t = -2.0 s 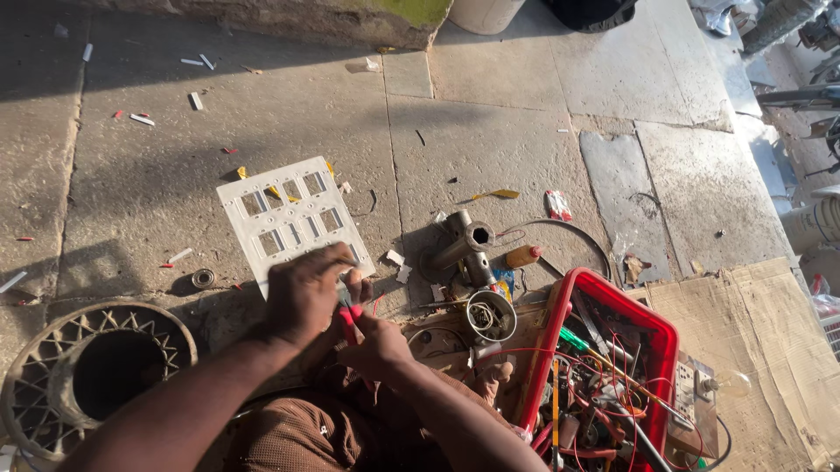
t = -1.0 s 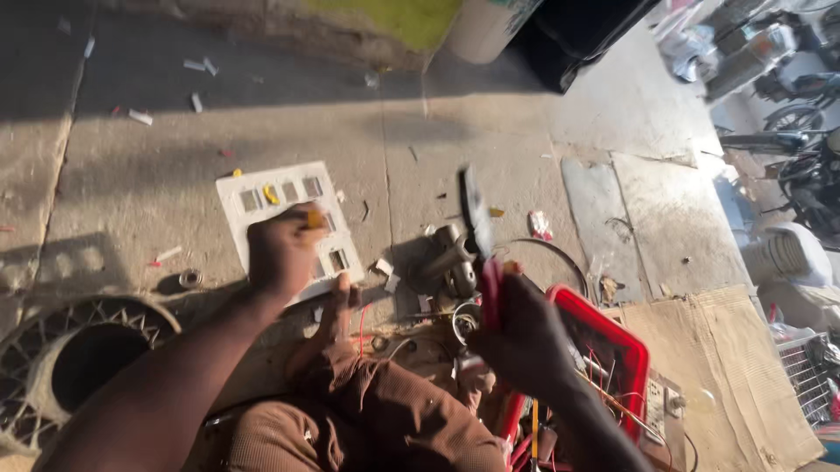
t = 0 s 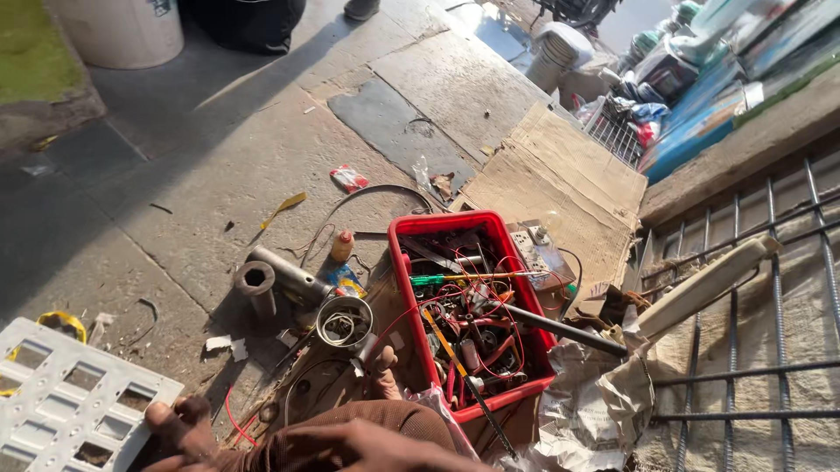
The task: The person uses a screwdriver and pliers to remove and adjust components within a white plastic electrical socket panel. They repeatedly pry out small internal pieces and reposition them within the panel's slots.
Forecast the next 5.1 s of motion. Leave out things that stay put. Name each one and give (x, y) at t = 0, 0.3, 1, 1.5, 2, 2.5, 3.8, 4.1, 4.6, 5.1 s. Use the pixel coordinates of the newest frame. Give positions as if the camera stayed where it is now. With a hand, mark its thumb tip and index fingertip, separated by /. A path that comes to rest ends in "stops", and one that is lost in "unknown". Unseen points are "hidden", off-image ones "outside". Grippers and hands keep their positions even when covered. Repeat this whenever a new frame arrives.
white plastic socket panel: (72, 409) (52, 416) (23, 414) (213, 403) (221, 411) (239, 411) (273, 439) (327, 416) (333, 398) (120, 380)
red-handled pliers: (364, 456) outside stops
long yellow and silver blade tool: outside (243, 431) outside stops
left hand: (224, 382)/(213, 381) (181, 420)/(181, 429) outside outside outside outside outside outside (149, 429)/(88, 378) (100, 428)/(75, 440)
right hand: outside/(322, 453) outside/(333, 456) (369, 408)/(363, 360) (267, 425)/(278, 348) (332, 387)/(292, 404) (303, 435)/(285, 439) (357, 438)/(343, 417) (396, 427)/(384, 392) (390, 401)/(387, 367) (212, 392)/(211, 335)

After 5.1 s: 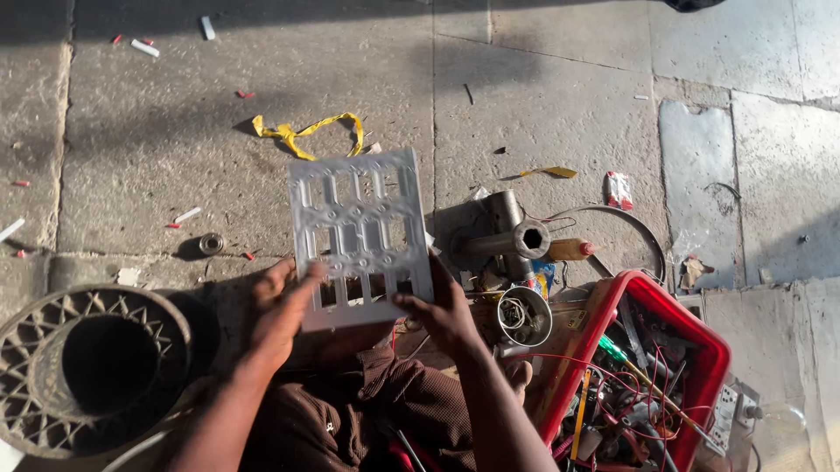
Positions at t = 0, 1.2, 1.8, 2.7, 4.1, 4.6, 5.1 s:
white plastic socket panel: (361, 237) (344, 260) (347, 273) stops
red-handled pliers: (404, 454) (404, 454) (396, 446) outside outside outside (392, 451)
long yellow and silver blade tool: outside outside outside (476, 471) (420, 263) (377, 249) (402, 253)
left hand: (325, 258)/(303, 247) (324, 274)/(300, 216) (369, 293)/(357, 270) (370, 294)/(337, 232) (377, 272)/(373, 235) (399, 257)/(400, 244) (402, 269)/(414, 249)
right hand: (400, 303)/(425, 252) (393, 330)/(414, 298) (394, 452)/(402, 437) (466, 443)/(461, 454) (425, 268)/(423, 263) (376, 286)/(384, 259) (386, 442)/(410, 434)

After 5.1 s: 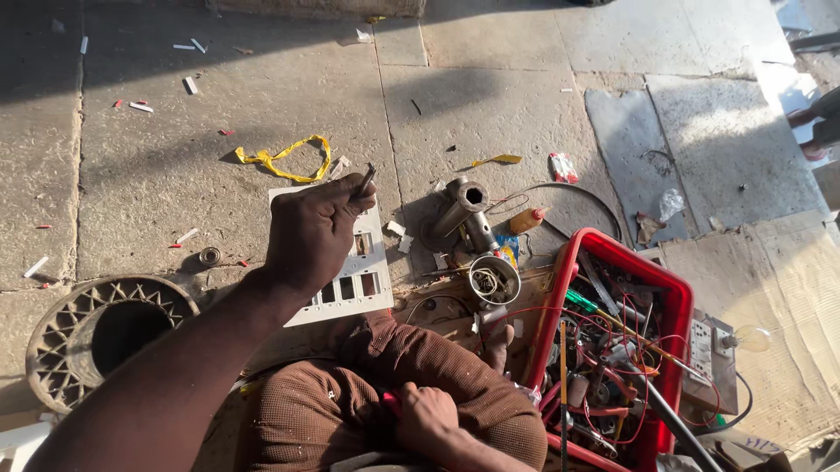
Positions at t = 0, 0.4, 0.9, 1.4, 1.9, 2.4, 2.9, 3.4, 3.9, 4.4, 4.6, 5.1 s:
red-handled pliers: (394, 404) (487, 264) (455, 247) (431, 234) (370, 286) (363, 291) (361, 290) (362, 289) (361, 286) (694, 245) (391, 226) (586, 200)
long yellow and silver blade tool: (360, 190) (355, 186) (351, 180) (342, 177) (339, 297) (343, 210) (195, 209) (258, 216) (311, 199) (357, 184) (356, 187) (354, 195)
left hand: (359, 196)/(366, 180) (358, 192)/(365, 177) (348, 189)/(358, 171) (354, 190)/(353, 177) (346, 309)/(360, 315) (344, 235)/(368, 196) (220, 211)/(226, 203) (267, 222)/(274, 213) (338, 211)/(351, 203) (343, 204)/(359, 189) (344, 211)/(362, 196) (342, 214)/(359, 193)
right hand: (389, 403)/(411, 395) (496, 340)/(494, 251) (464, 132)/(395, 13) (449, 274)/(436, 253) (375, 319)/(371, 308) (367, 328)/(358, 303) (365, 331)/(358, 293) (366, 331)/(359, 301) (376, 329)/(365, 297) (640, 180)/(724, 71) (443, 276)/(399, 236) (545, 211)/(550, 126)

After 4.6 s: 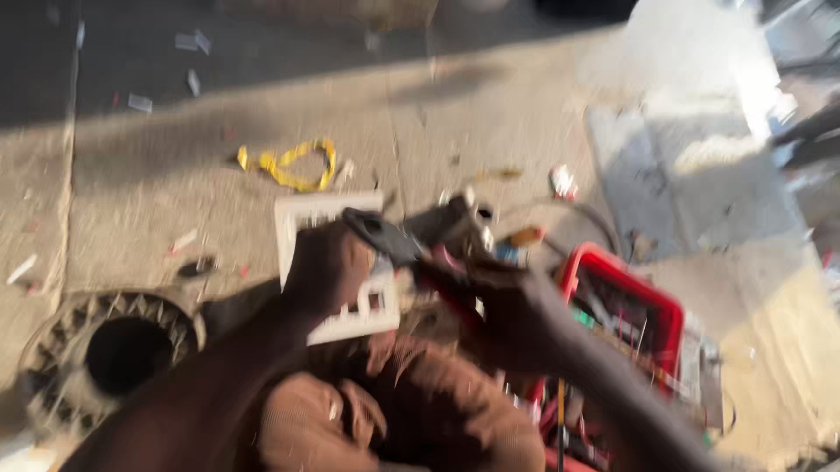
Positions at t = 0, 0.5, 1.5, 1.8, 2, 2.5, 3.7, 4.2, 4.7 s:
red-handled pliers: (423, 262) (628, 252) (372, 306) (367, 311) (365, 312) (351, 315) (362, 307) (361, 309) (367, 317)
long yellow and silver blade tool: (378, 213) (377, 222) (371, 349) (307, 168) (317, 157) (338, 133) (256, 217) (278, 208) (357, 226)
left hand: (360, 233)/(379, 219) (358, 236)/(377, 217) (351, 365)/(381, 358) (320, 156)/(319, 147) (328, 143)/(326, 136) (357, 201)/(350, 196) (325, 237)/(321, 237) (344, 233)/(335, 235) (367, 236)/(359, 237)
right hand: (463, 307)/(425, 269) (571, 250)/(585, 170) (372, 358)/(374, 323) (374, 353)/(366, 315) (374, 358)/(366, 308) (348, 343)/(345, 303) (371, 353)/(364, 302) (373, 357)/(365, 303) (379, 360)/(375, 313)

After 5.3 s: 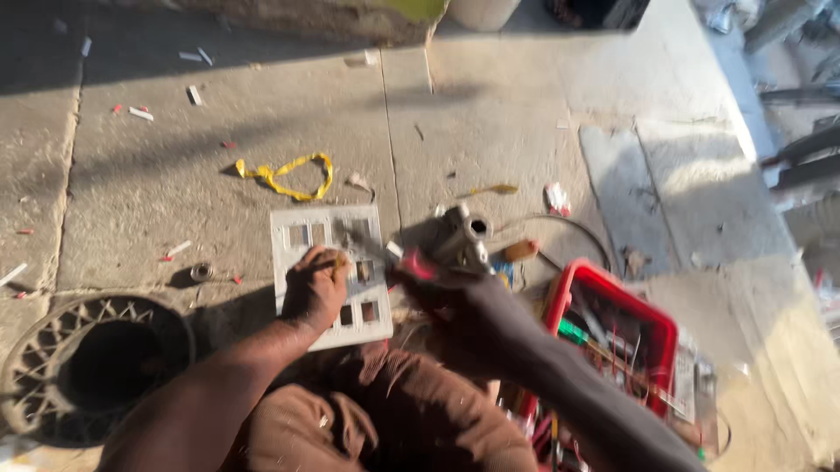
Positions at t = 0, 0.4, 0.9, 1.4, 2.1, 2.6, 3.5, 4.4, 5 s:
red-handled pliers: (407, 264) (385, 310) (359, 321) (361, 323) (361, 330) (466, 250) (364, 328) stops
long yellow and silver blade tool: (339, 266) (336, 224) (305, 147) (301, 167) (311, 212) (359, 250) (337, 157) (187, 179) (289, 215)
left hand: (353, 247)/(350, 245) (352, 239)/(349, 238) (340, 217)/(335, 210) (333, 236)/(330, 217) (347, 241)/(350, 236) (344, 260)/(359, 241) (358, 216)/(358, 206) (290, 217)/(284, 210) (334, 247)/(338, 240)
right hand: (428, 320)/(388, 281) (402, 346)/(389, 325) (371, 363)/(364, 319) (371, 368)/(363, 321) (372, 377)/(368, 324) (483, 316)/(467, 276) (379, 374)/(370, 329) (368, 371)/(363, 324) (371, 374)/(363, 322)

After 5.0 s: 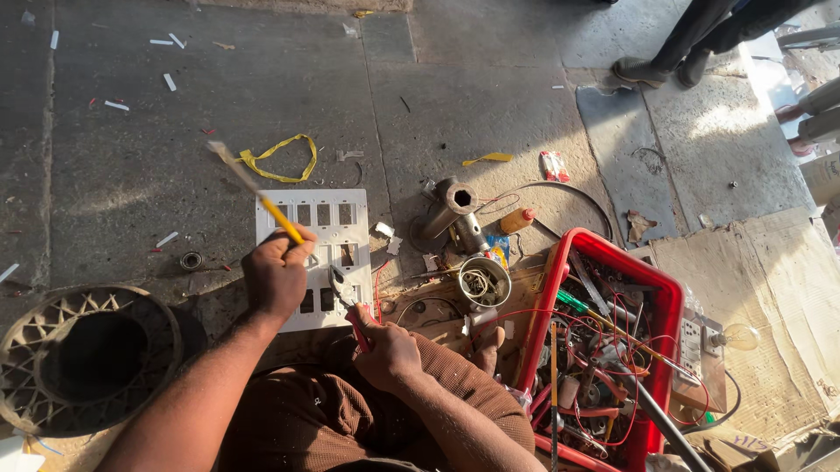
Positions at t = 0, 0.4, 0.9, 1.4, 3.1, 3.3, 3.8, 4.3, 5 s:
red-handled pliers: (352, 312) (395, 279) (400, 272) (365, 314) (412, 221) (470, 182) (390, 302) (381, 332) (378, 332)
long yellow and silver blade tool: (264, 199) (336, 258) (294, 272) (298, 185) (328, 233) (334, 236) (271, 277) (160, 284) (275, 207)
left hand: (313, 229)/(317, 222) (329, 246)/(340, 227) (326, 245)/(333, 240) (327, 222)/(332, 215) (335, 248)/(334, 242) (336, 253)/(335, 247) (318, 255)/(318, 249) (263, 255)/(253, 257) (325, 243)/(322, 234)
right hand: (366, 352)/(355, 302) (412, 310)/(400, 298) (442, 319)/(394, 273) (383, 352)/(371, 312) (445, 294)/(434, 254) (405, 238)/(386, 126) (401, 345)/(390, 301) (394, 376)/(384, 327) (390, 379)/(384, 328)

